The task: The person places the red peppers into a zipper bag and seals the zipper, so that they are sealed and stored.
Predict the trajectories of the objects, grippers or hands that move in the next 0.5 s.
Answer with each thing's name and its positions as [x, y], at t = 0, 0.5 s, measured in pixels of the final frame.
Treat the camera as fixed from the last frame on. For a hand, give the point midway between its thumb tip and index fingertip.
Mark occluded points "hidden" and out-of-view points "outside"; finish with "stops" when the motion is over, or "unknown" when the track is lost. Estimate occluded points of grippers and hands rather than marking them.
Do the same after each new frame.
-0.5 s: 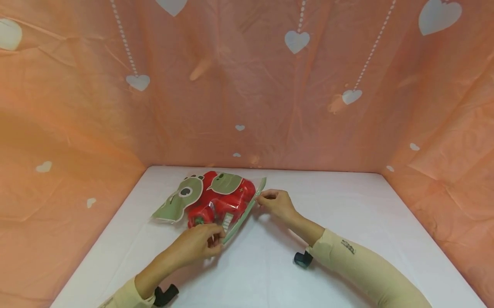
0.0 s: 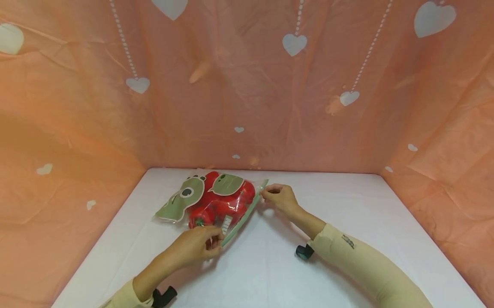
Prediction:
right hand: [258, 193] [261, 182]

